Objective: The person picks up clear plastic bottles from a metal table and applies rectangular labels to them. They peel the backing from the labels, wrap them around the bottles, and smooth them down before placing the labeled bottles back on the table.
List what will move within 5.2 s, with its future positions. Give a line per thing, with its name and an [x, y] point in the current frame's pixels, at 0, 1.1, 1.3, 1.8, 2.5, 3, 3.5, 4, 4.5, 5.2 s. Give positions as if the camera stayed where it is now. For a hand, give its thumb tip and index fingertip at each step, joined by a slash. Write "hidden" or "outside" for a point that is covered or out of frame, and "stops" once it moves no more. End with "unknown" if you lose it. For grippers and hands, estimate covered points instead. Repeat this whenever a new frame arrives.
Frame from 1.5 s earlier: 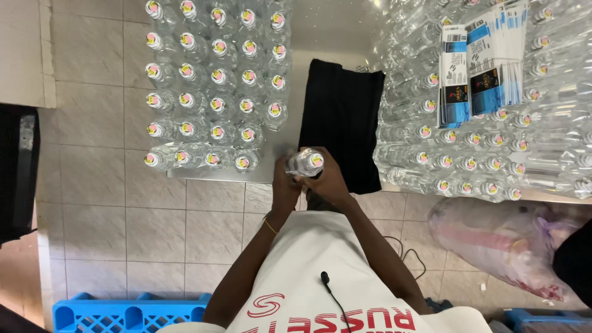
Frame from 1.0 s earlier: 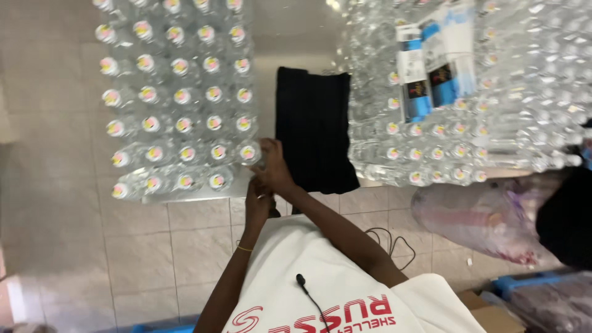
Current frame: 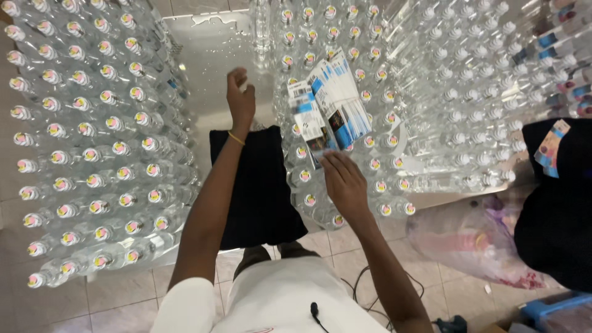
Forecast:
clear plastic bottle: [262, 35] [255, 219] [251, 201] [246, 202] stops
blue, black and white label: [310, 125] [255, 186] [233, 212] [247, 208] [223, 220] [220, 223] [243, 235] [241, 260] [256, 256] [228, 244]
left hand: [249, 86]/[242, 70] [247, 189]/[245, 195] [259, 190]/[242, 195] [217, 195]/[230, 192] [209, 220]/[212, 217] [205, 232]/[204, 224] [230, 251]/[223, 242] [223, 274]/[220, 265] [236, 260]/[224, 244] [215, 249]/[219, 240]
right hand: [326, 167]/[319, 157] [298, 202]/[299, 195] [273, 222]/[273, 216] [270, 233]/[273, 226] [205, 231]/[202, 215] [208, 241]/[196, 226] [236, 258]/[224, 247] [233, 290]/[223, 281] [250, 247]/[248, 226] [223, 258]/[222, 243]

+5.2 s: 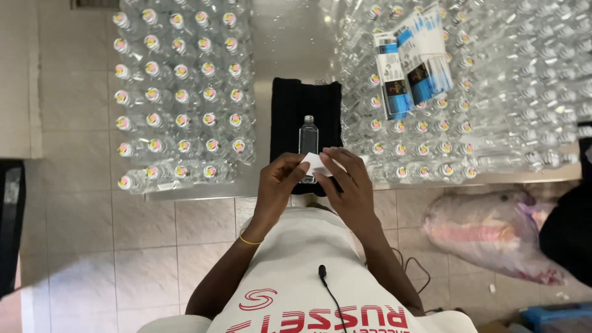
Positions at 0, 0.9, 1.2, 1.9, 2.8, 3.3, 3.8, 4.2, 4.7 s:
blue, black and white label: [315, 165] [326, 174] [327, 176] [334, 179] [356, 177] [356, 171] [345, 169] [329, 167] [288, 175]
left hand: [309, 163]/[310, 157] [312, 174]/[314, 167] [315, 176]/[316, 168] [328, 178]/[326, 171] [353, 173]/[352, 168] [346, 167]/[347, 160] [343, 165]/[346, 162] [310, 153]/[315, 150] [295, 163]/[289, 141]
right hand: [314, 173]/[321, 155] [322, 179]/[342, 161] [320, 182]/[332, 167] [332, 186]/[340, 169] [353, 185]/[363, 172] [361, 176]/[369, 162] [343, 170]/[351, 161] [360, 169]/[360, 168] [312, 165]/[311, 155]

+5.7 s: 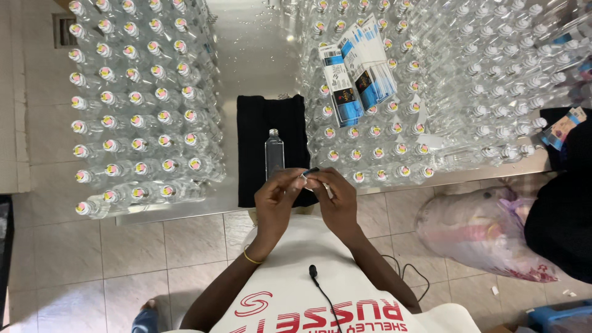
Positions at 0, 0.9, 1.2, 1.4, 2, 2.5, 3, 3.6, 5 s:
blue, black and white label: [309, 176] [545, 254] [529, 226] [526, 209] [398, 175] [278, 164] [272, 178] [273, 180] [279, 179]
white label backing strip: hidden [451, 93] [452, 96] [431, 100] [431, 100] hidden hidden hidden hidden
left hand: [303, 181]/[302, 171] [453, 62]/[454, 64] [487, 77]/[480, 63] [503, 178]/[513, 173] [387, 167]/[388, 161] [260, 153]/[259, 151] [257, 177]/[254, 177] [259, 179]/[257, 181] [270, 180]/[266, 180]
right hand: [312, 179]/[307, 174] [566, 278]/[547, 272] [563, 250]/[550, 245] [559, 227]/[551, 225] [518, 239]/[582, 254] [327, 205]/[307, 188] [288, 176]/[289, 182] [285, 175]/[286, 180] [272, 180]/[294, 175]

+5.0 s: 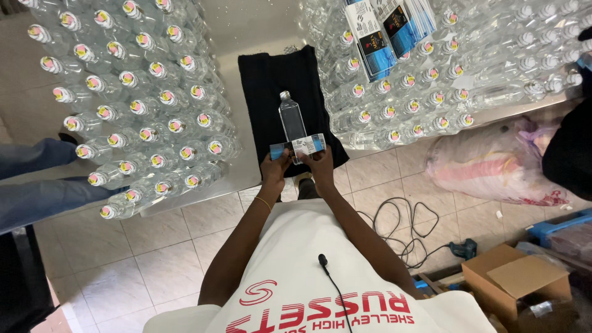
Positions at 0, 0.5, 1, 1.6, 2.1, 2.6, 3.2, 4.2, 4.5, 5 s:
clear plastic bottle: [293, 125] [280, 149] [292, 161] [320, 149] [292, 192] [243, 182] [232, 175] hidden hidden [227, 174]
clear plastic bottle: outside outside outside outside outside outside outside outside outside [279, 46]
blue, black and white label: [298, 147] [306, 158] [312, 169] [305, 167] [282, 203] [237, 187] hidden hidden hidden hidden
blue, black and white label: [370, 39] [370, 39] [370, 39] [370, 39] [370, 39] [370, 39] [370, 39] [359, 38] [362, 41] [366, 61]
left hand: [287, 149]/[282, 148] [284, 143]/[274, 132] [304, 153]/[284, 145] [310, 212]/[297, 200] [299, 204]/[270, 187] [254, 195]/[222, 189] [247, 190]/[244, 183] outside outside [283, 25]/[271, 23]
right hand: [295, 151]/[315, 141] [307, 174]/[321, 140] [306, 183]/[307, 147] [306, 186]/[298, 147] [281, 227]/[266, 182] [241, 199]/[240, 166] [231, 194]/[243, 160] [376, 92]/[370, 72] [375, 85]/[375, 75] [407, 78]/[413, 69]

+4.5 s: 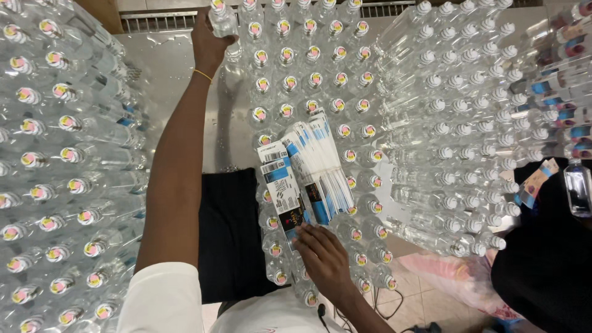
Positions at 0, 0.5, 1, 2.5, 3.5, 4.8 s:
clear plastic bottle: [226, 30] [202, 189] [227, 264] [213, 269] stops
blue, black and white label: [285, 199] [283, 226] [228, 289] outside outside outside
left hand: [239, 33]/[214, 10] [200, 180]/[191, 173] [221, 257]/[211, 238] outside outside outside
right hand: [294, 246]/[292, 242] [319, 259]/[328, 245] [253, 327]/[257, 310] outside outside outside

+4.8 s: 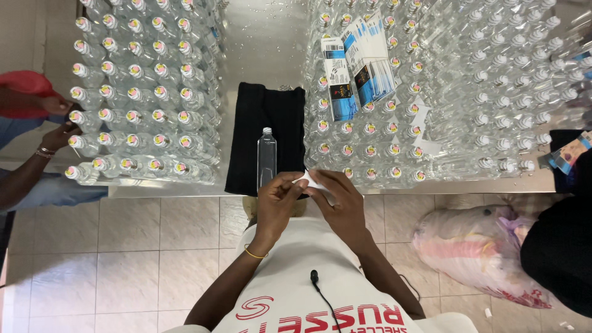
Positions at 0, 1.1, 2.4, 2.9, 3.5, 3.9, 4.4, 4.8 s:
blue, black and white label: [312, 182] [283, 180] [277, 182] [277, 183] [278, 177] [279, 174] [282, 174] [263, 162]
left hand: [305, 182]/[304, 174] [274, 174]/[276, 164] [279, 175]/[276, 166] [284, 174]/[281, 159] [283, 168]/[282, 153] [283, 169]/[283, 154] [272, 171]/[278, 153] [257, 152]/[260, 144]
right hand: [305, 190]/[311, 172] [284, 177]/[289, 165] [283, 177]/[281, 168] [285, 176]/[282, 166] [288, 172]/[283, 163] [288, 171]/[287, 163] [298, 168]/[296, 163] [290, 177]/[287, 171]

